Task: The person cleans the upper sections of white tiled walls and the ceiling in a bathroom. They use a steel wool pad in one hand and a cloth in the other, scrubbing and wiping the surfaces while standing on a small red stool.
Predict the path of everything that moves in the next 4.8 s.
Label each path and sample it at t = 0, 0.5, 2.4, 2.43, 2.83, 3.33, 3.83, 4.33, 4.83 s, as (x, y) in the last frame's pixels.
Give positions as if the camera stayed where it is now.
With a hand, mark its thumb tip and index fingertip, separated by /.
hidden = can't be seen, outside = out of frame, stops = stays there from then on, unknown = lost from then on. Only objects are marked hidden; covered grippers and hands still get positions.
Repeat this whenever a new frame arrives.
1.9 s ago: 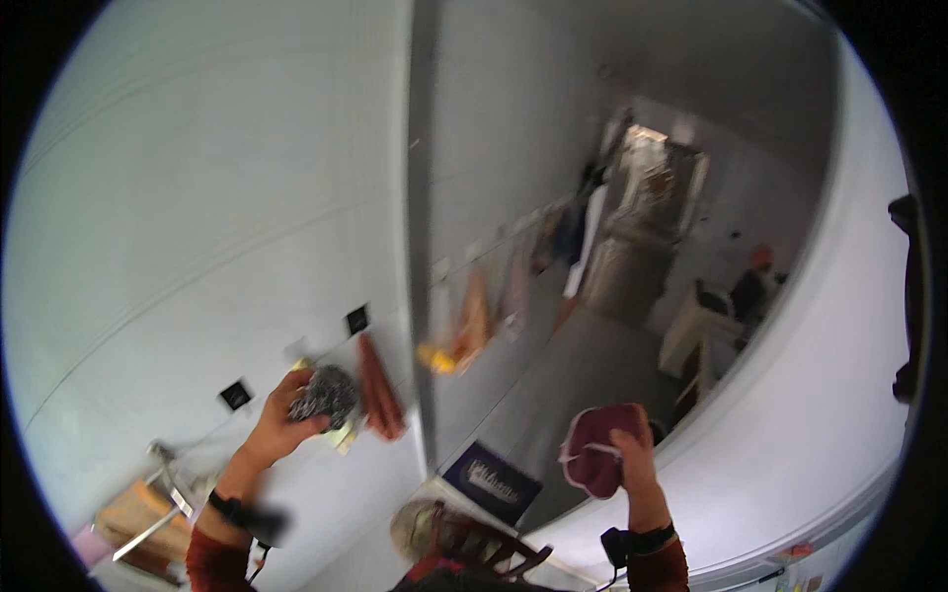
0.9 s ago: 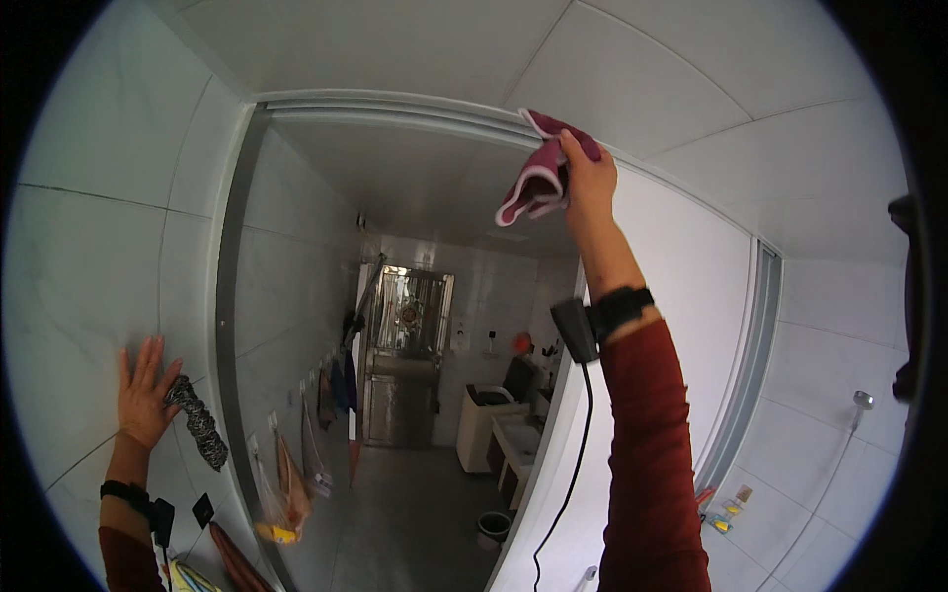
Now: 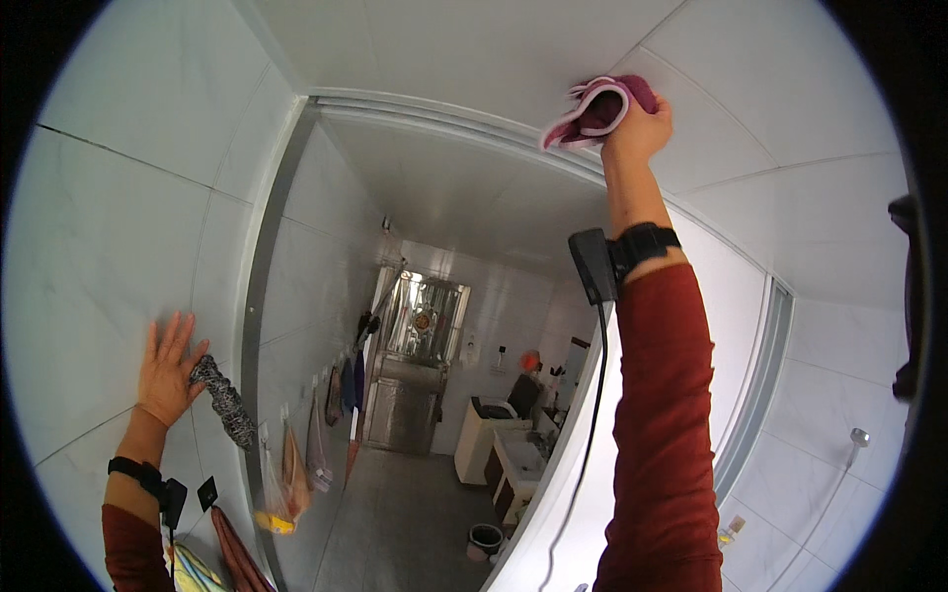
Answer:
magenta cloth with pale trim: (600, 110) (583, 137) (614, 147) (625, 149) (628, 123) (587, 43) (573, 71) (558, 117) (562, 109)
right hand: (617, 83)/(637, 91) (605, 105)/(615, 109) (627, 140)/(634, 139) (638, 144)/(646, 143) (662, 98)/(682, 101) (600, 14)/(628, 5) (580, 59)/(586, 40) (581, 77)/(585, 58) (587, 57)/(604, 50)

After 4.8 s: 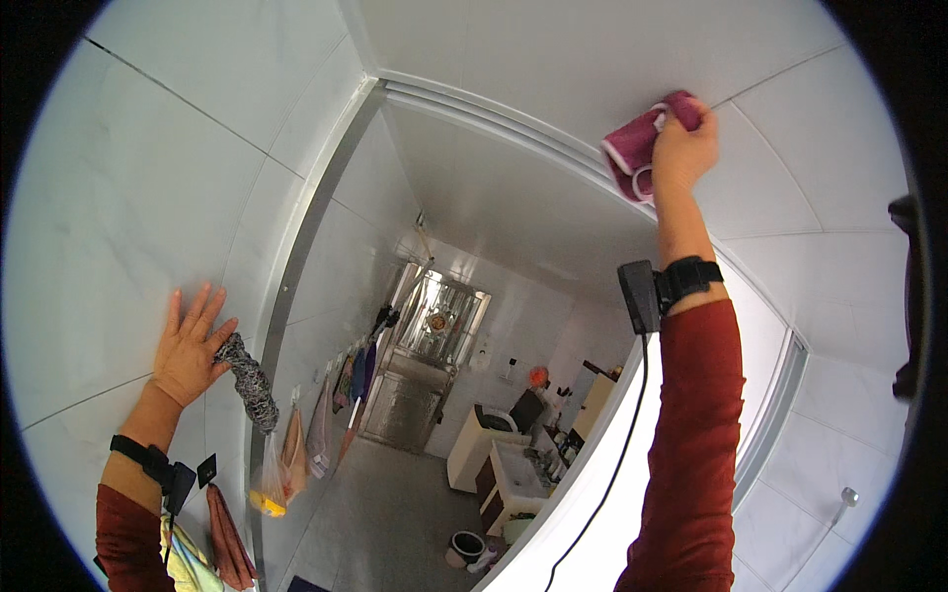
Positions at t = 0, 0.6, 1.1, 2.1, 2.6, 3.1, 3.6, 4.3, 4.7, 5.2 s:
steel wool pad: (251, 382) (251, 381) (251, 385) (248, 389) (250, 390) (255, 399) stops
magenta cloth with pale trim: (643, 144) (602, 153) (565, 151) (576, 148) (622, 129) (548, 104) (422, 46) (349, 101) (406, 65) (381, 86)
right hand: (675, 97)/(691, 94) (640, 123)/(648, 122) (584, 115)/(587, 115) (604, 116)/(605, 120) (667, 103)/(664, 104) (583, 78)/(597, 86) (471, 28)/(472, 30) (338, 76)/(364, 62) (379, 71)/(388, 45) (372, 80)/(395, 59)

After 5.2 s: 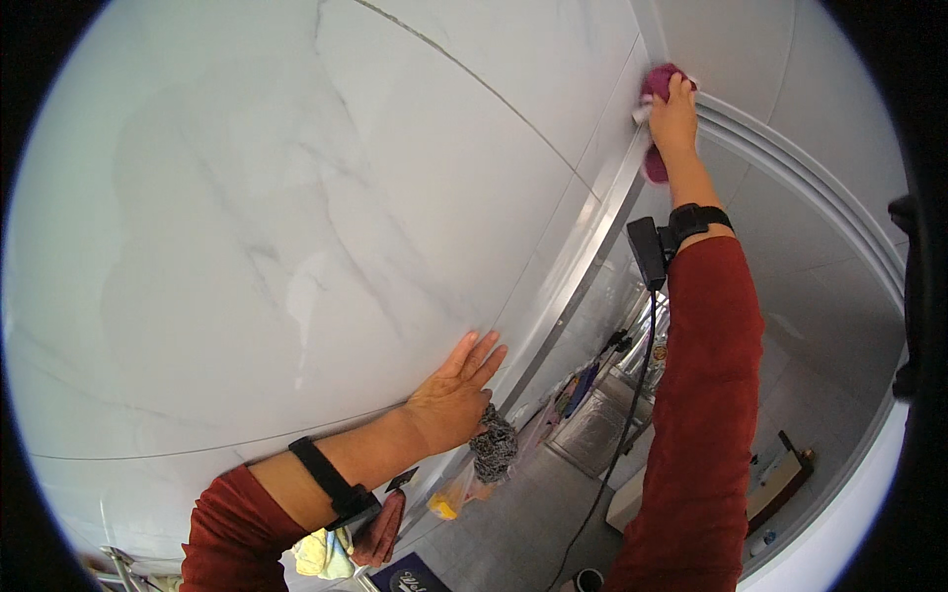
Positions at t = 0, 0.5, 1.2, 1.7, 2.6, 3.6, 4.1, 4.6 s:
magenta cloth with pale trim: (662, 104) (638, 80) (624, 43) (697, 58) (655, 7) outside hidden (836, 199)
left hand: (481, 430)/(482, 394) (480, 432)/(481, 397) (478, 432)/(473, 397) (476, 429)/(471, 399) (474, 429)/(463, 396) stops
right hand: (651, 95)/(671, 73) (641, 58)/(642, 40) (638, 11)/(633, 1) (714, 30)/(718, 19) outside outside unknown

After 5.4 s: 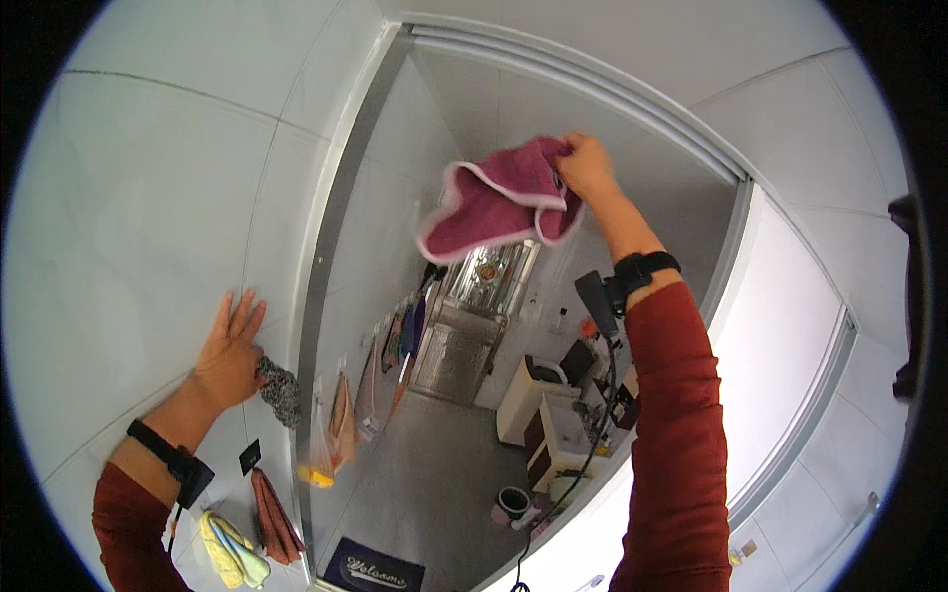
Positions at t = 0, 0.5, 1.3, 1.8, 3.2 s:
steel wool pad: (279, 391) (284, 383) (261, 323) stops
magenta cloth with pale trim: (504, 200) (586, 307) (582, 97) (597, 97) (655, 106)
left hand: (263, 381)/(252, 358) (269, 376)/(264, 352) (237, 311)/(235, 269) (238, 305)/(236, 270) (243, 304)/(232, 271)
right hand: (553, 156)/(556, 144) (601, 244)/(596, 237) (573, 68)/(608, 56) (586, 70)/(607, 52) (637, 60)/(645, 57)

